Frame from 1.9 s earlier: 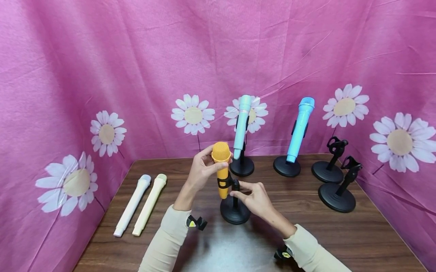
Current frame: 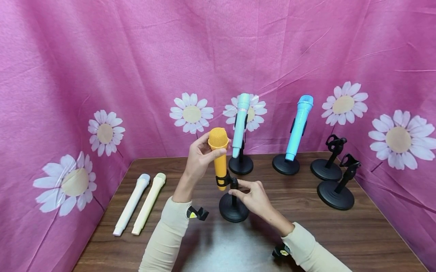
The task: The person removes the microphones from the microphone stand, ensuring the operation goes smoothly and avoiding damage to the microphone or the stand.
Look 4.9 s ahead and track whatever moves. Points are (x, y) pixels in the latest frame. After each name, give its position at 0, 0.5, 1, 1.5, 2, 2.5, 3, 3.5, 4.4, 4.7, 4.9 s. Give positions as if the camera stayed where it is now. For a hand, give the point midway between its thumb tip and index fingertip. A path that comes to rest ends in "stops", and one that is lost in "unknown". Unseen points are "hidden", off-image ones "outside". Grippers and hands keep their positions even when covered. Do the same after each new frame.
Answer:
orange microphone: (220, 158) (219, 154) (219, 150) (218, 146) (200, 136) (187, 143) (178, 152) (172, 172) (167, 189) (166, 192) (166, 194)
left hand: (230, 140) (229, 136) (229, 131) (225, 125) (202, 111) (191, 118) (180, 130) (179, 148) (179, 164) (178, 168) (177, 170)

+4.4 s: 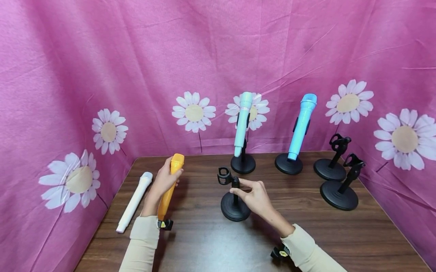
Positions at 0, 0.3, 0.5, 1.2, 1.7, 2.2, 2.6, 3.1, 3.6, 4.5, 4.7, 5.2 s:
orange microphone: (169, 187) (168, 191) (168, 192) (169, 195) stops
black microphone stand: (235, 196) (235, 197) (235, 197) (235, 196) (236, 197) (235, 197) (235, 197) (236, 196) (249, 194) (284, 189) (292, 188) (302, 185)
left hand: (181, 163) (180, 167) (179, 169) (180, 174) (181, 178) (180, 179) (181, 177) (180, 175) (181, 173) (184, 171) stops
right hand: (235, 188) (235, 187) (234, 187) (235, 187) (235, 188) (234, 188) (235, 189) (237, 193) (250, 189) (290, 181) (298, 180) (311, 175)

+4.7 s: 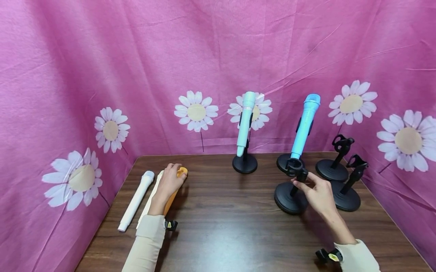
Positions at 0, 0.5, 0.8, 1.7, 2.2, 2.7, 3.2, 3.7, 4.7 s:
black microphone stand: (294, 188) (305, 186) (309, 182) stops
blue microphone: (305, 127) (305, 127) (305, 127) (305, 127) (305, 127) (305, 127) (305, 127) (299, 126) (293, 128)
black microphone stand: (294, 155) (294, 155) (294, 155) (294, 155) (294, 155) (294, 155) (294, 155) (292, 156) (282, 161)
left hand: (186, 171) (187, 170) (187, 170) (206, 163) (232, 154) (262, 153) (287, 152) (295, 142) (286, 143)
right hand: (301, 180) (313, 176) (317, 172) (322, 165) (321, 153) (320, 126) (318, 115) (313, 117) (301, 135)

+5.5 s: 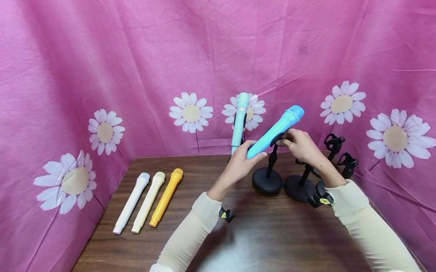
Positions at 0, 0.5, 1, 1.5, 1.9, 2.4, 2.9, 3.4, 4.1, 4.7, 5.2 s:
blue microphone: (276, 131) (265, 139) (249, 148) (238, 153) (233, 156) (234, 155) (239, 153) (240, 152) (236, 152) (231, 155) (226, 161)
black microphone stand: (270, 168) (262, 177) (251, 184) (242, 188) (239, 190) stops
left hand: (268, 149) (254, 157) (238, 165) (228, 169) (223, 172) (225, 171) (236, 159) (239, 162) (237, 161) (235, 163) (234, 164)
right hand: (285, 141) (277, 150) (259, 159) (249, 165) (243, 168) (243, 168) (240, 182) stops

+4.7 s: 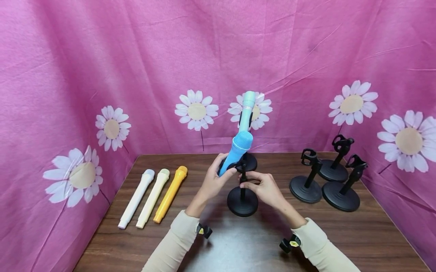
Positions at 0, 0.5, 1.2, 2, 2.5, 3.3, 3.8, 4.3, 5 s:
blue microphone: (236, 154) (231, 160) (230, 163) (231, 163) (231, 163) (231, 162) (231, 156) (230, 152) (230, 146)
left hand: (240, 162) (239, 163) (238, 167) (237, 157) (240, 155) (240, 154) (240, 148) (240, 143) (239, 135)

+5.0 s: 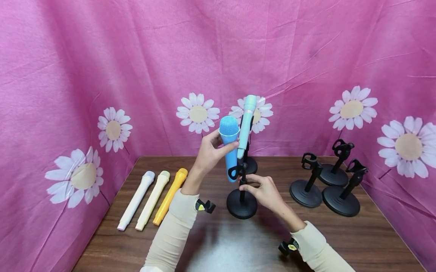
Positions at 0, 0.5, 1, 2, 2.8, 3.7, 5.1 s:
blue microphone: (231, 148) (230, 143) (227, 140) (204, 133) (194, 147) (191, 167) (188, 198)
left hand: (241, 138) (239, 133) (235, 128) (215, 122) (205, 134) (205, 152) (197, 185)

